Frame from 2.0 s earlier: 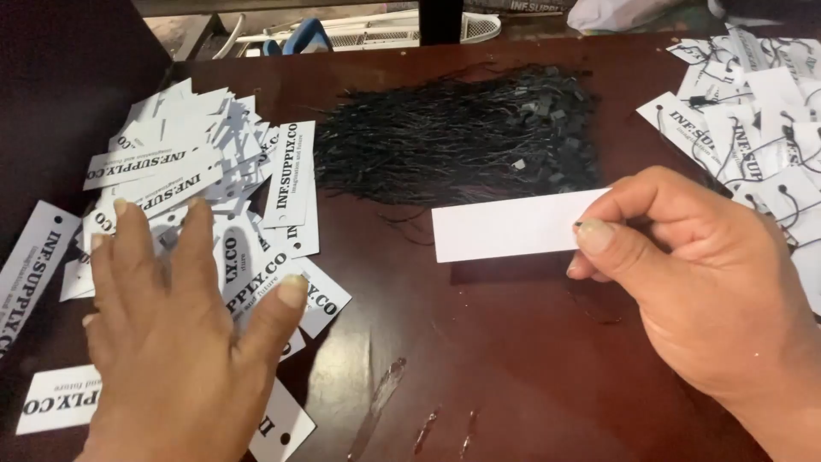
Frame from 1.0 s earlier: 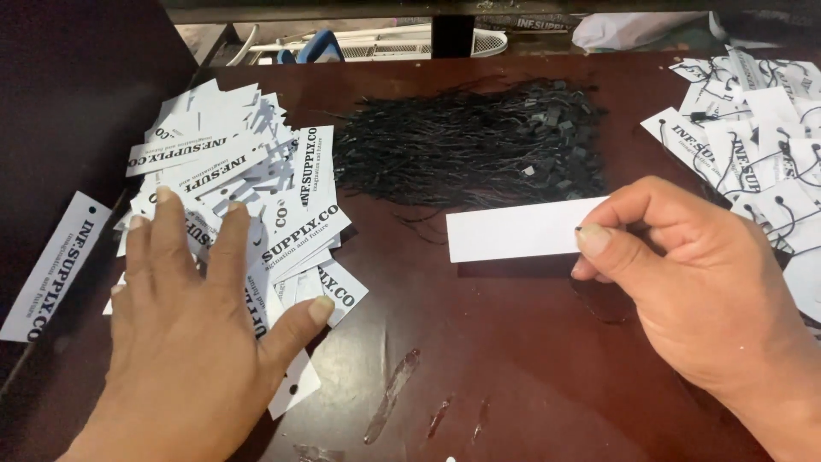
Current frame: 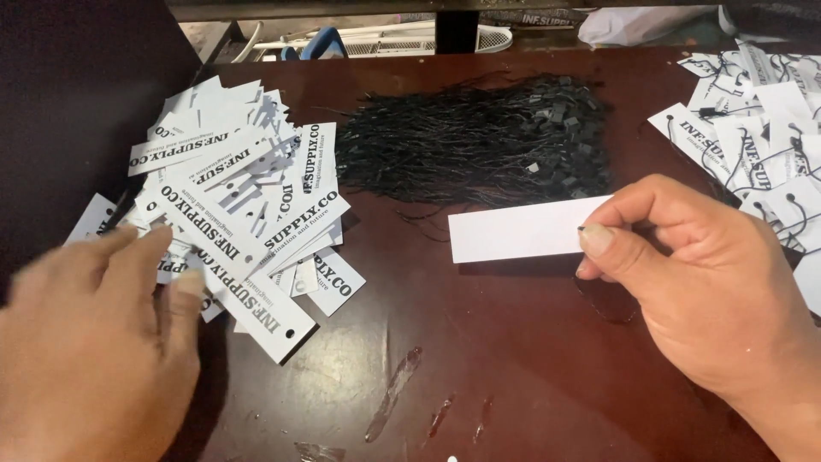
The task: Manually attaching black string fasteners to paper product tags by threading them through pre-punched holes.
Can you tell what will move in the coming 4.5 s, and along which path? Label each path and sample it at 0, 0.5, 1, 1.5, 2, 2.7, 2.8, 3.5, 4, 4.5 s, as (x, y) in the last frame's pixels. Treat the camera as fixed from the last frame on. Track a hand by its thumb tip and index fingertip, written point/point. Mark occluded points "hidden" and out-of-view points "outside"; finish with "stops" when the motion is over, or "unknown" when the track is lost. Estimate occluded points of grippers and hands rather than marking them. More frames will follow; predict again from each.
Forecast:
white paper product tag: (530, 230) (528, 235) (525, 237) (525, 236) (525, 236) (523, 238) (524, 237) (523, 233) (546, 237) (574, 241)
white paper product tag: (87, 225) (88, 213) (81, 240) (75, 261) (78, 240) (20, 159) (23, 143) (188, 170) stops
black string fastener: (611, 308) (610, 311) (607, 312) (605, 312) (605, 311) (605, 315) (605, 314) (605, 310) (608, 267) (611, 222)
left hand: (191, 277)/(161, 232) (94, 265)/(104, 203) (72, 254)/(119, 199) (67, 253)/(106, 182) (66, 274)/(112, 220) (51, 241)/(76, 162) (19, 195)/outside (290, 218)/(285, 195) (580, 210)/(550, 219) (585, 266)/(579, 216)
right hand: (591, 233)/(591, 247) (592, 241)/(589, 254) (589, 241)/(585, 257) (589, 238)/(584, 256) (589, 237)/(584, 257) (587, 238)/(582, 255) (588, 236)/(580, 257) (588, 231)/(584, 254) (603, 239)/(605, 242) (620, 219)/(613, 218)

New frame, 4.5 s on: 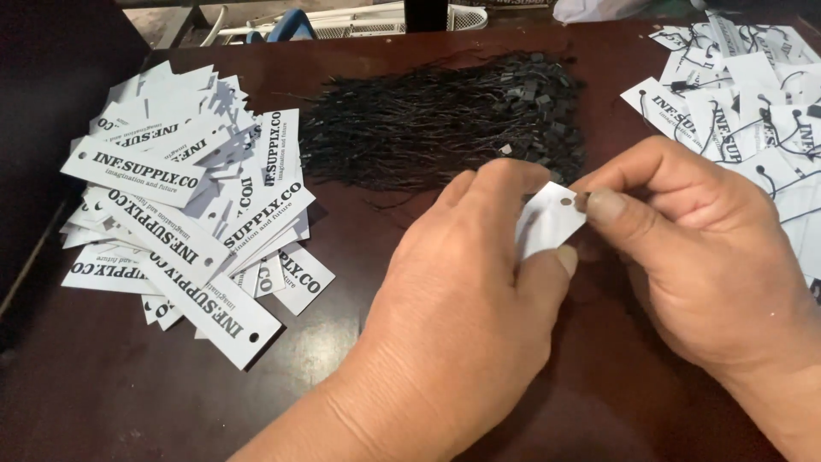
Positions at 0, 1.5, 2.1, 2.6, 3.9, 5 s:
white paper product tag: (544, 225) (554, 246) (646, 325) (619, 320) (762, 210) outside
black string fastener: (581, 203) (565, 205) hidden hidden (642, 195) (786, 197)
left hand: (553, 251)/(546, 199) (554, 274)/(568, 202) (543, 234)/(546, 252) (520, 229)/(510, 259) (529, 239)/(534, 265) (668, 273)/(643, 282)
right hand: (590, 200)/(584, 199) (568, 211)/(580, 220) (559, 233)/(553, 256) (596, 261)/(541, 241) (766, 186)/(761, 187) outside

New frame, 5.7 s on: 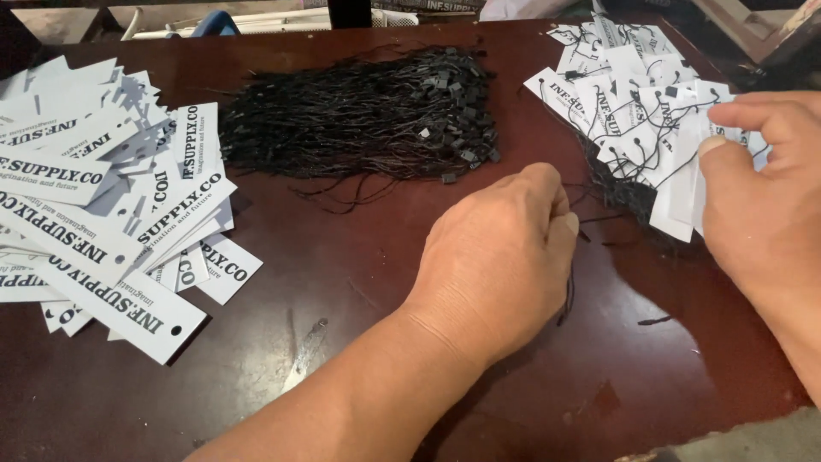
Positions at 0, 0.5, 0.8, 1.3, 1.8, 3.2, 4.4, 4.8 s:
white paper product tag: (690, 151) (707, 143) stops
left hand: (558, 215)/(547, 233) (504, 166)/(501, 194) (490, 199)/(481, 223) (409, 151)/(415, 163) (408, 169)/(417, 162) (416, 169)/(421, 160) (467, 197)/(464, 139) (476, 169)/(471, 185)
right hand: (724, 142)/(718, 125) (592, 171)/(572, 140) (548, 215)/(529, 184) (588, 188)/(568, 171) (508, 180)/(488, 156) (494, 187)/(489, 176) (532, 162)/(514, 155) (515, 179)/(519, 166)

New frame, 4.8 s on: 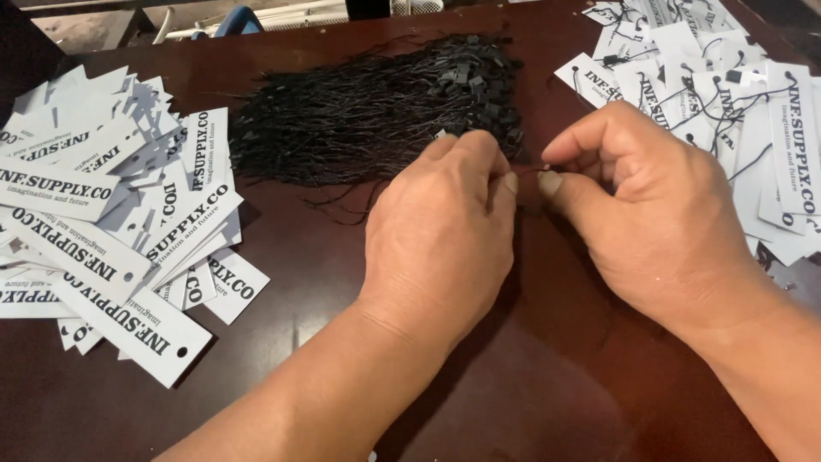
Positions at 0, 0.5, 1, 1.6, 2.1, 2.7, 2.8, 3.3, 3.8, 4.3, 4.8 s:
white paper product tag: (45, 191) (45, 191) (45, 191) (45, 191) (45, 191) (45, 191) (45, 191) (45, 191) (39, 182) (33, 173) (29, 153)
black string fastener: (531, 169) (553, 153) (557, 147) (562, 140) (517, 133) (521, 177) (533, 176) (522, 177) (520, 190) stops
left hand: (500, 177)/(495, 194) (499, 172)/(501, 176) (517, 183)/(509, 194) (482, 169)/(483, 178) (481, 161)/(484, 157) (540, 183)/(529, 167) (523, 185)/(529, 185) (516, 191)/(525, 147) (279, 108)/(274, 104) (110, 170)/(57, 212) (37, 172)/(16, 182)
right hand: (545, 185)/(551, 171) (588, 142)/(591, 123) (547, 202)/(519, 172) (634, 124)/(605, 130) (614, 139)/(627, 95) (534, 216)/(533, 206) (528, 201)/(542, 196) (530, 214)/(529, 202) (548, 189)/(552, 199) stops

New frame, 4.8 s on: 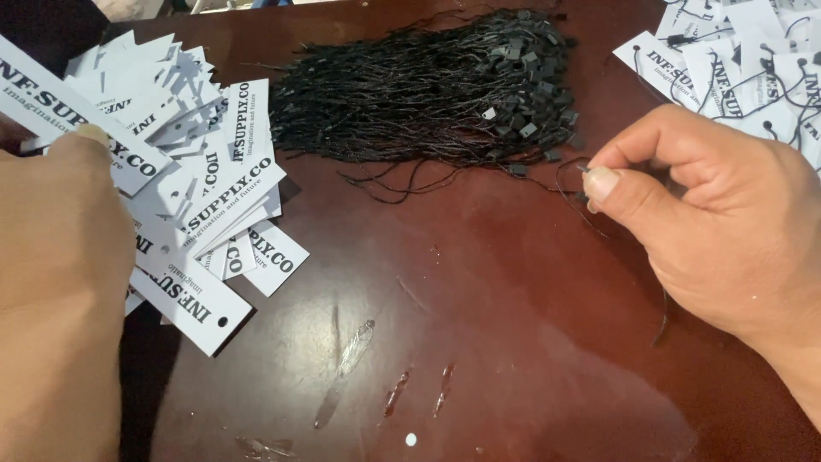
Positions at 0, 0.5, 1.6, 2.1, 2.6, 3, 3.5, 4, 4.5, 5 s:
white paper product tag: (74, 118) (185, 128) (485, 234) (584, 232) (572, 239) (578, 245) (594, 252) (665, 294) (695, 286) (643, 264)
black string fastener: (567, 177) (565, 177) (568, 172) (598, 159) (599, 162) (603, 160) (604, 167) (582, 157) (574, 160) (579, 167)
left hand: (82, 137)/(62, 146) (173, 132)/(141, 23) (458, 204)/(504, 176) (568, 197)/(592, 171) (558, 218)/(585, 152) (566, 226)/(594, 161) (602, 204)/(611, 172) (583, 198)/(585, 205) (571, 196)/(557, 226) (564, 184)/(553, 218)
right hand: (599, 174)/(602, 189) (596, 174)/(601, 195) (601, 174)/(604, 183) (606, 171)/(610, 179) (609, 173)/(609, 184) (623, 167)/(617, 185) (618, 167)/(620, 173) (610, 179)/(603, 190) (609, 201)/(589, 208) (621, 212)/(595, 210)

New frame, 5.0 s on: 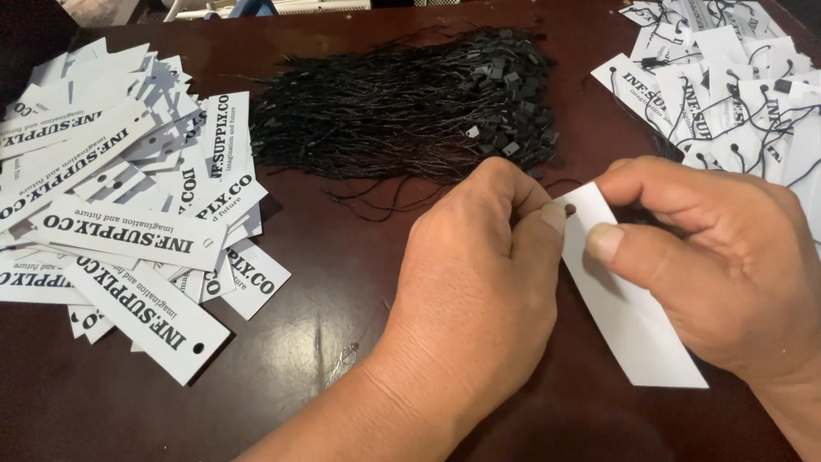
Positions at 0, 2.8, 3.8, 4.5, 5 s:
white paper product tag: (625, 289) hidden (784, 145) stops
black string fastener: (562, 190) hidden (750, 148) stops
left hand: (548, 208)/(538, 242) (581, 250)/(561, 269) (401, 138)/(403, 166) (431, 161)/(429, 186) (428, 163)/(424, 187)

